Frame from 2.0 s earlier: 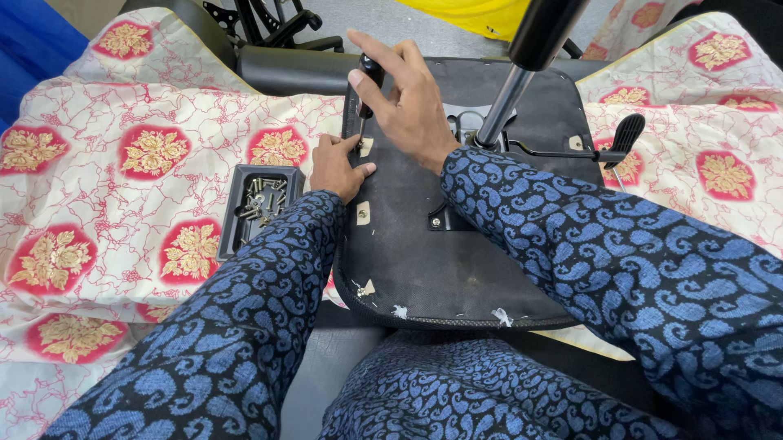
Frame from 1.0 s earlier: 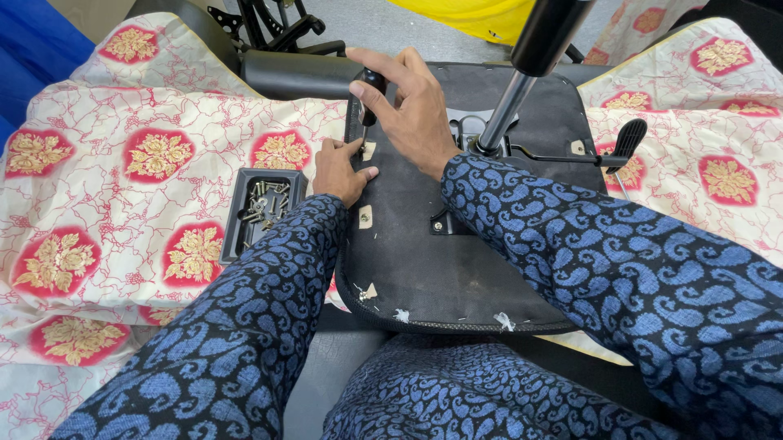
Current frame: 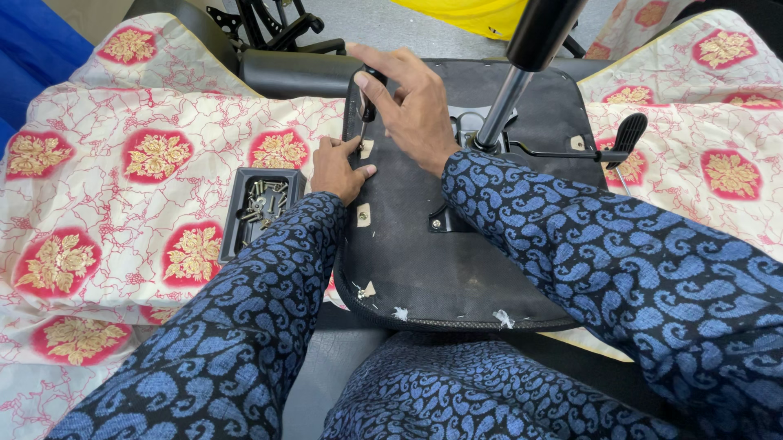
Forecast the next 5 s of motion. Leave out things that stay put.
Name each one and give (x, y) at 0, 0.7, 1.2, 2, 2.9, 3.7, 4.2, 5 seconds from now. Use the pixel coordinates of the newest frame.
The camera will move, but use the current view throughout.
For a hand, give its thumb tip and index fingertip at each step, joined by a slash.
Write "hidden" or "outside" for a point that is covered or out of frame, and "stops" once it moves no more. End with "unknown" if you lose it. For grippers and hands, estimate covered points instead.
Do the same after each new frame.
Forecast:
right hand: (363, 83)/(353, 51) (370, 81)/(359, 36) (367, 79)/(363, 38) (375, 85)/(368, 31) (360, 88)/(355, 44) (376, 81)/(375, 28) (368, 74)/(365, 27) (375, 77)/(365, 28)

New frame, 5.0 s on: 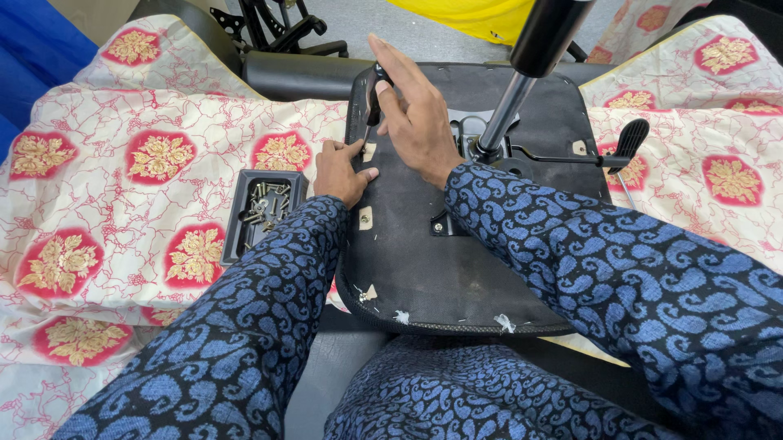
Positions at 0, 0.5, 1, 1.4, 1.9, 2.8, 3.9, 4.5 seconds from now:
right hand: (380, 82)/(371, 34) (383, 85)/(376, 35) (379, 88)/(372, 41) (378, 91)/(370, 47) (370, 87)/(363, 44) (372, 87)/(364, 45) (368, 90)/(363, 56) (364, 91)/(360, 51)

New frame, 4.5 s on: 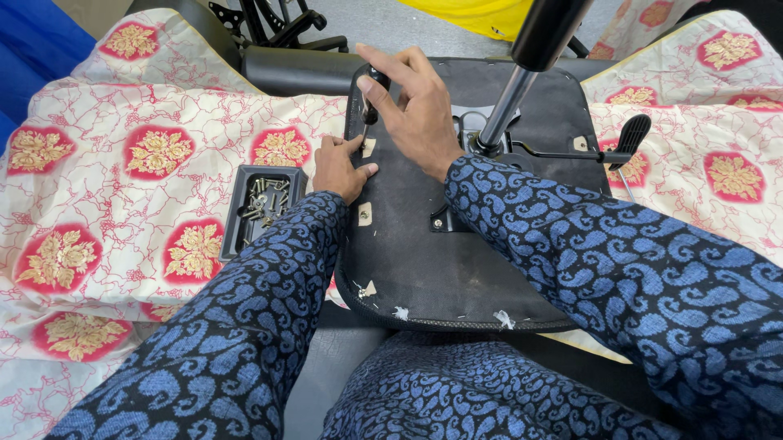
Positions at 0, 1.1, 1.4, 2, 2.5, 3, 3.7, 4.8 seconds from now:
left hand: (376, 171)/(360, 139) (375, 171)/(361, 138) (373, 169)/(357, 143) (373, 171)/(345, 128) (374, 172)/(349, 133) (375, 172)/(348, 133) (374, 172)/(348, 133) (375, 172)/(362, 144)
right hand: (363, 85)/(358, 45) (363, 83)/(360, 49) (380, 83)/(373, 33) (376, 87)/(371, 29) (372, 85)/(371, 33) (375, 83)/(363, 36) (367, 90)/(363, 51) (358, 79)/(357, 44)

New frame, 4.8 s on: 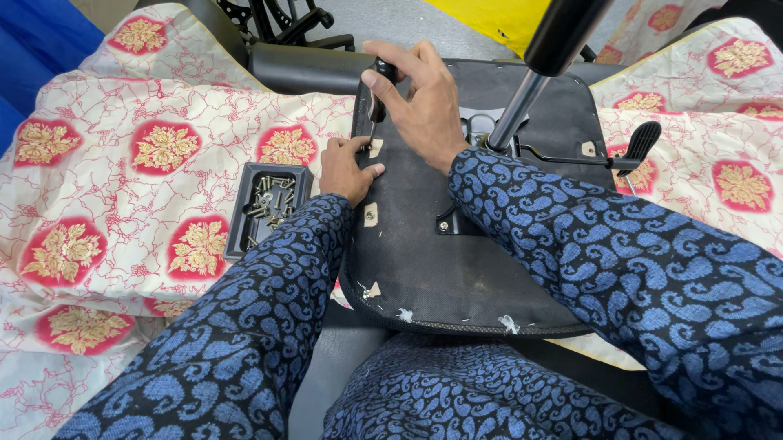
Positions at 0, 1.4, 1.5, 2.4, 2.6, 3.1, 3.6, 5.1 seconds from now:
right hand: (369, 76)/(368, 42) (373, 80)/(364, 42) (369, 77)/(366, 40) (373, 88)/(365, 40) (367, 79)/(363, 33) (365, 77)/(360, 41) (365, 68)/(361, 32) (369, 69)/(369, 25)

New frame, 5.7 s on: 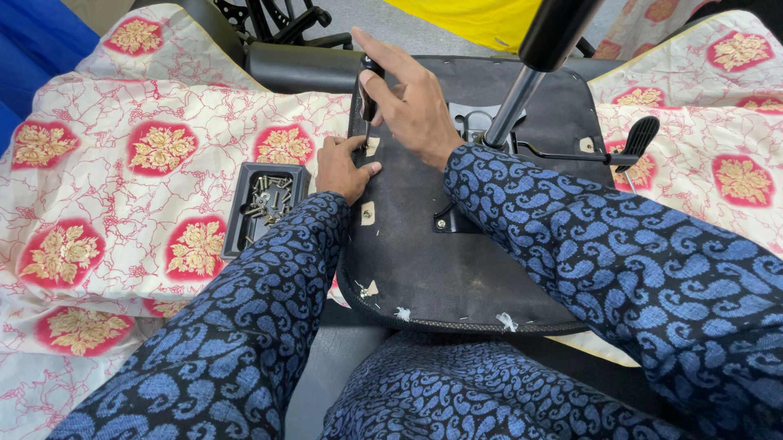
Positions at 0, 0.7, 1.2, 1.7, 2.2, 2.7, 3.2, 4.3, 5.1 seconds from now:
black-handled screwdriver: (368, 100) (372, 99) (370, 98) (370, 98) (367, 101) (364, 102) (399, 110) (675, 221) (654, 222)
right hand: (365, 75)/(353, 26) (375, 74)/(367, 23) (372, 77)/(363, 30) (366, 67)/(365, 22) (356, 73)/(352, 35) (356, 86)/(357, 43) (394, 102)/(400, 74) (717, 250)/(694, 252) (641, 221)/(647, 216)

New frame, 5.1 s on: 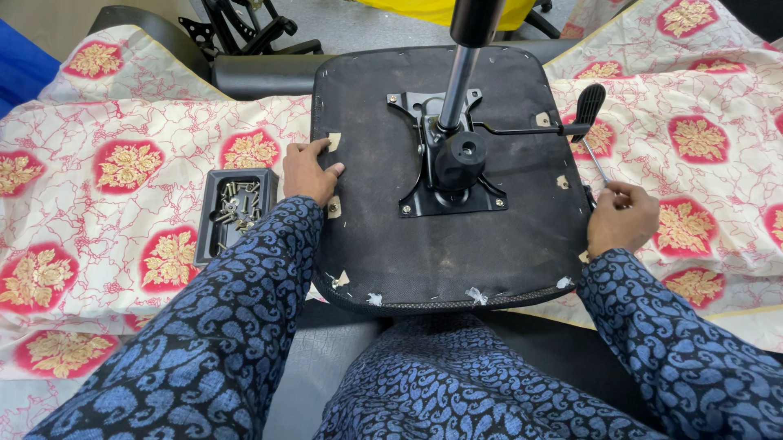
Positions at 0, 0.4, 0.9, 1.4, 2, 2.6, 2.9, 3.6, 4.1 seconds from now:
left hand: (342, 168)/(326, 142) (342, 194)/(319, 163) (342, 204)/(322, 169) (343, 201)/(302, 174) (344, 197)/(313, 195) (337, 196)/(317, 188) (336, 193)/(310, 185) (241, 211)/(233, 202) (343, 168)/(340, 174)
right hand: (607, 192)/(612, 187) (447, 184)/(477, 132) (431, 167)/(460, 133) (441, 175)/(462, 138) (551, 184)/(568, 198) (555, 190)/(557, 195) (558, 186)/(590, 176) (456, 227)/(456, 222) (447, 229)/(449, 214)

